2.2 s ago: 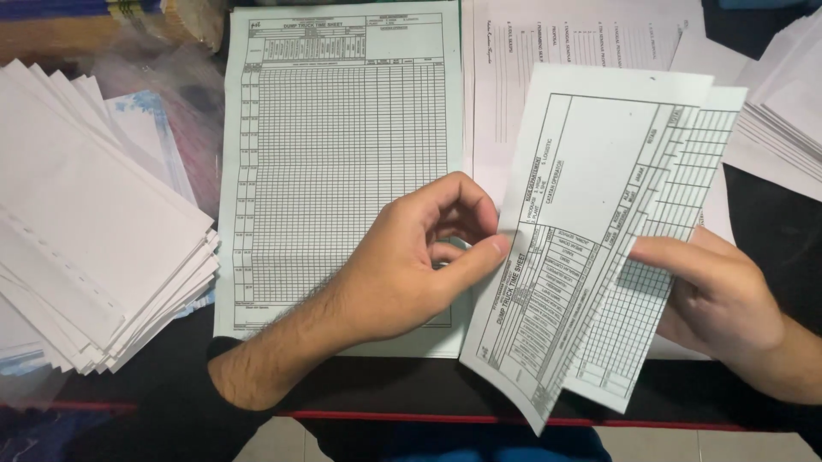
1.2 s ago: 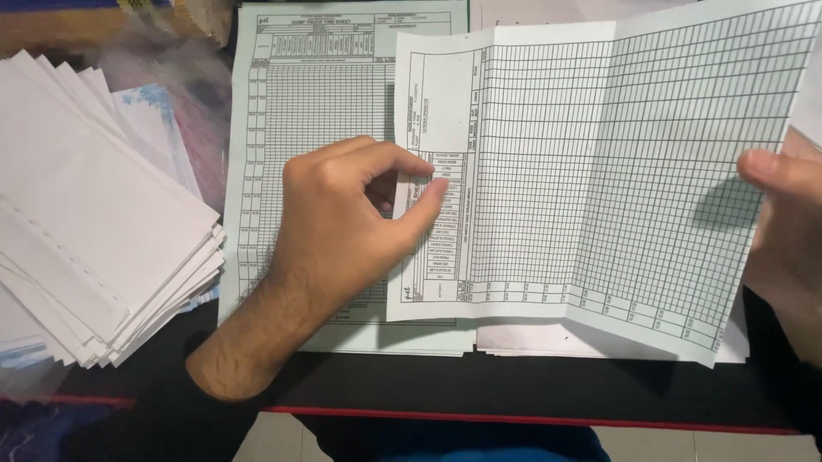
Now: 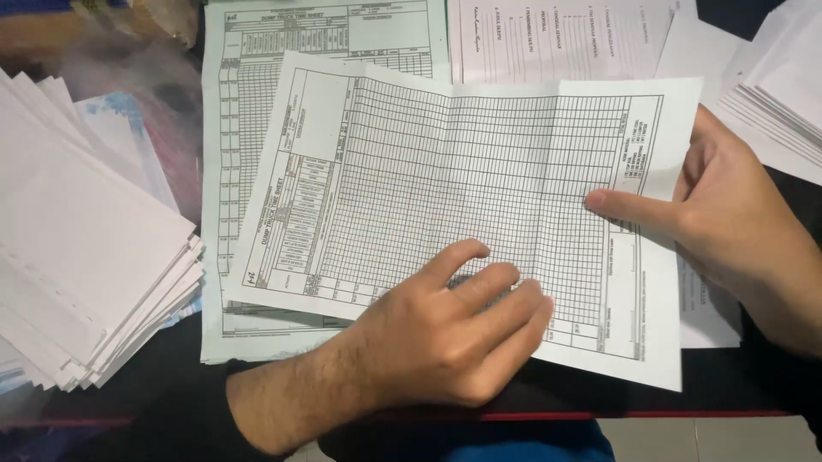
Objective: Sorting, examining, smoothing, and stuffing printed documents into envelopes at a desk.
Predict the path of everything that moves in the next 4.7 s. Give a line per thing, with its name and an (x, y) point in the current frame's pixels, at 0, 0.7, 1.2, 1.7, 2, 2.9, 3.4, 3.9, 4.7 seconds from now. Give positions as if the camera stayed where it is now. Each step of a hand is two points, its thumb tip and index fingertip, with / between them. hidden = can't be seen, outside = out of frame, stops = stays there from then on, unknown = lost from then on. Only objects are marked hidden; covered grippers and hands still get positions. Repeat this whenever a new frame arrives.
pale green gridded time sheet: (462, 216) (445, 198) (432, 191) (424, 196) (424, 197) (430, 198) (428, 197) (421, 197) (422, 192)
left hand: (544, 325)/(524, 312) (529, 306)/(513, 319) (520, 317)/(488, 351) (499, 327)/(492, 344) (506, 327)/(493, 342) (512, 333)/(532, 241) (519, 339)/(533, 247) (489, 360)/(527, 297) (471, 404)/(417, 301)
right hand: (591, 202)/(615, 121) (534, 250)/(557, 238) (523, 288)/(538, 244) (521, 262)/(548, 211) (526, 211)/(559, 170) (539, 139)/(568, 106) (523, 310)/(479, 193) (545, 227)/(515, 140) (517, 222)/(497, 130)

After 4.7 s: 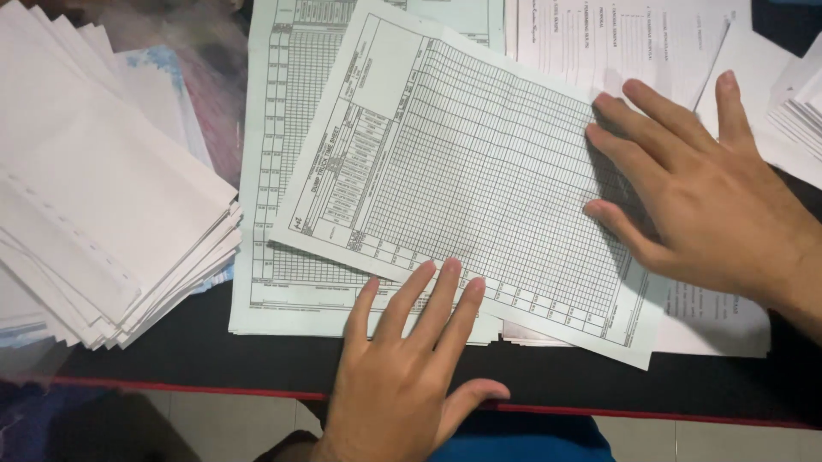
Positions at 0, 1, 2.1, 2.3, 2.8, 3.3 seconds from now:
pale green gridded time sheet: (495, 177) (496, 176) (479, 179) (476, 175) (487, 184) (507, 177)
left hand: (517, 388)/(480, 283) (500, 375)/(443, 261) (453, 352)/(374, 256) (454, 343)/(374, 252) (463, 333)/(381, 252) (459, 335)/(390, 252)
right hand: (583, 220)/(577, 127) (525, 303)/(493, 166) (439, 184)/(391, 84) (427, 178)/(389, 72) (545, 146)/(533, 35) (598, 110)/(609, 3)

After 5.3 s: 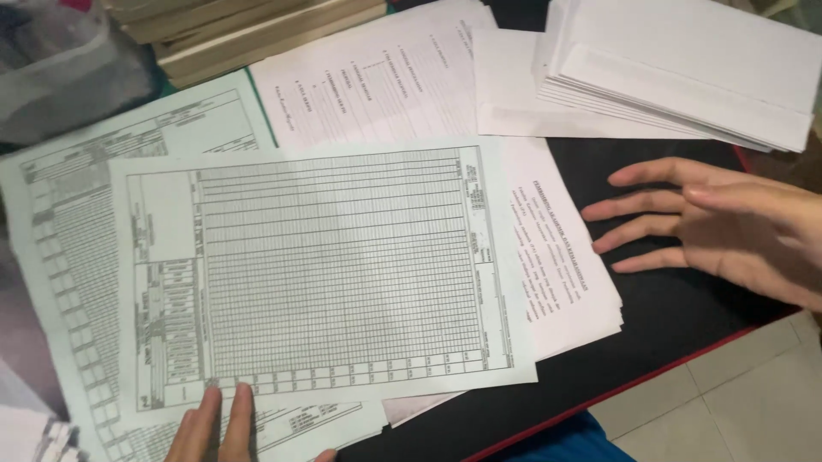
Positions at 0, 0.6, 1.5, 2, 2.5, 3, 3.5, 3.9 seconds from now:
pale green gridded time sheet: (324, 276) (324, 276) (324, 276) (324, 276) (324, 276) (324, 276) (324, 276) (307, 271)
left hand: (324, 441)/(244, 391) (341, 440)/(249, 386) (308, 438)/(256, 386) (299, 443)/(253, 393) (312, 435)/(229, 395) (299, 442)/(216, 402) (297, 436)/(215, 404) (356, 375)/(248, 276)
right hand: (671, 193)/(598, 185) (661, 92)/(602, 71) outside (450, 69)/(435, 22) (333, 363)/(257, 318) (401, 346)/(314, 235) (402, 333)/(331, 218) (399, 340)/(325, 223)

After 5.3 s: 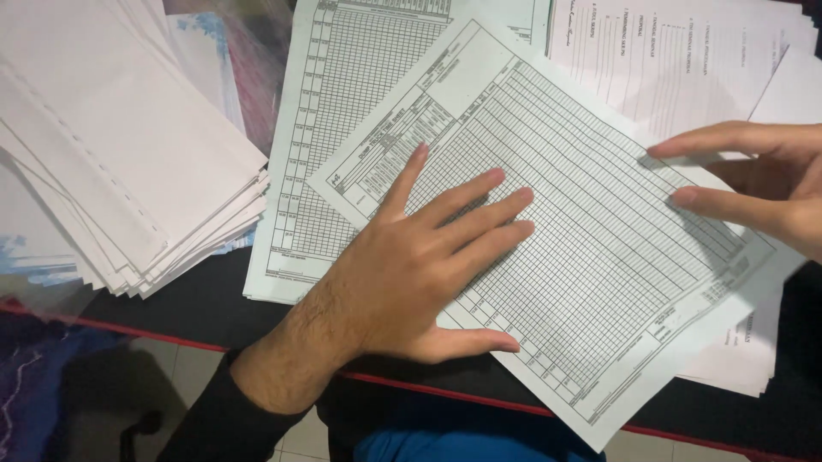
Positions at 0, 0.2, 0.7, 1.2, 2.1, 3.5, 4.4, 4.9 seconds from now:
pale green gridded time sheet: (546, 231) (544, 242) (439, 138) (408, 128) (418, 127) (418, 130) (402, 118) (402, 118)
left hand: (521, 355)/(524, 230) (497, 419)/(524, 303) (465, 346)/(482, 327) (397, 312)/(424, 298) (428, 298)/(420, 216) (424, 296)/(412, 213) (445, 299)/(435, 221) unknown
right hand: (673, 200)/(654, 153) (671, 230)/(645, 199) (581, 283)/(553, 190) (659, 256)/(626, 163) (587, 260)/(586, 189) (448, 138)/outside (756, 333)/(780, 263) outside

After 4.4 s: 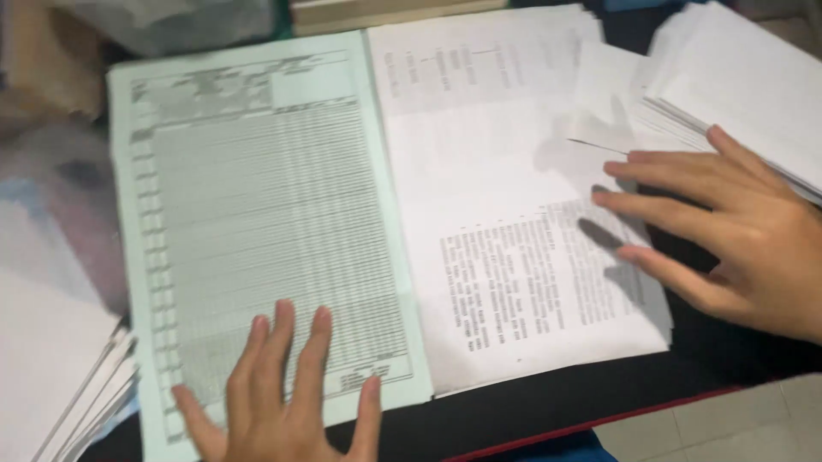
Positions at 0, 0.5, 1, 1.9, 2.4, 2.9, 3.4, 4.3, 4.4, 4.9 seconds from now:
white envelope: (745, 90) outside (800, 121) (491, 269) (493, 257) (503, 255) (504, 239) (605, 183) (627, 175) (536, 234)
folded white printed form: hidden hidden hidden hidden hidden hidden hidden (468, 265) (458, 260) (422, 252)
right hand: (626, 256)/(604, 195) (821, 191)/outside (810, 190)/(804, 155) (544, 220)/(506, 207) (556, 212)/(516, 203) (560, 211)/(543, 228) (536, 247)/(499, 206) (617, 170)/(597, 115) (618, 170)/(597, 115) (565, 224)/(524, 186)

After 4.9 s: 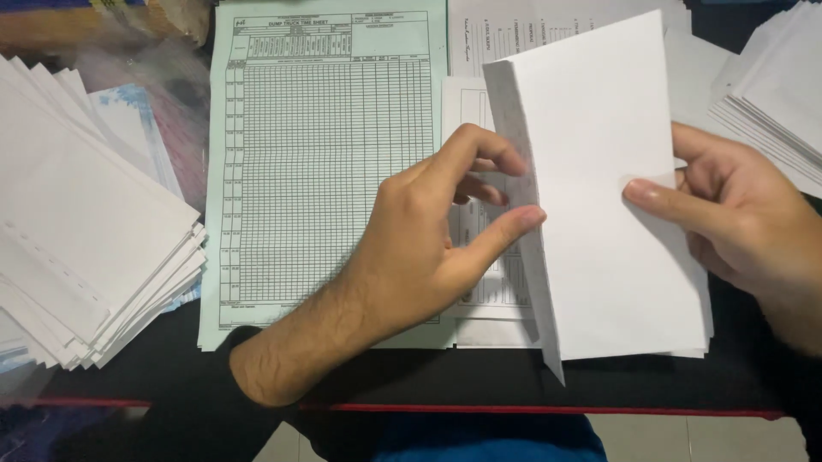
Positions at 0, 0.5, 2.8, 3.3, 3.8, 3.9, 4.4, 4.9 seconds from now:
white envelope: (601, 193) (515, 209) (51, 205) stops
folded white printed form: (488, 212) (488, 212) (488, 212) (488, 212) (478, 202) (477, 205) (512, 202) (545, 226)
left hand: (541, 220)/(514, 177) (498, 274)/(456, 160) (117, 253)/(78, 246) (457, 245)/(419, 200) (456, 220)/(402, 209) (461, 222)/(406, 212) (467, 227)/(439, 210) (483, 239)/(478, 197)
right hand: (632, 188)/(594, 151) (605, 240)/(563, 154) (564, 249)/(536, 190) (518, 279)/(489, 239) (594, 202)/(550, 183) (589, 208)/(536, 192) (557, 243)/(511, 213) (607, 212)/(546, 213)

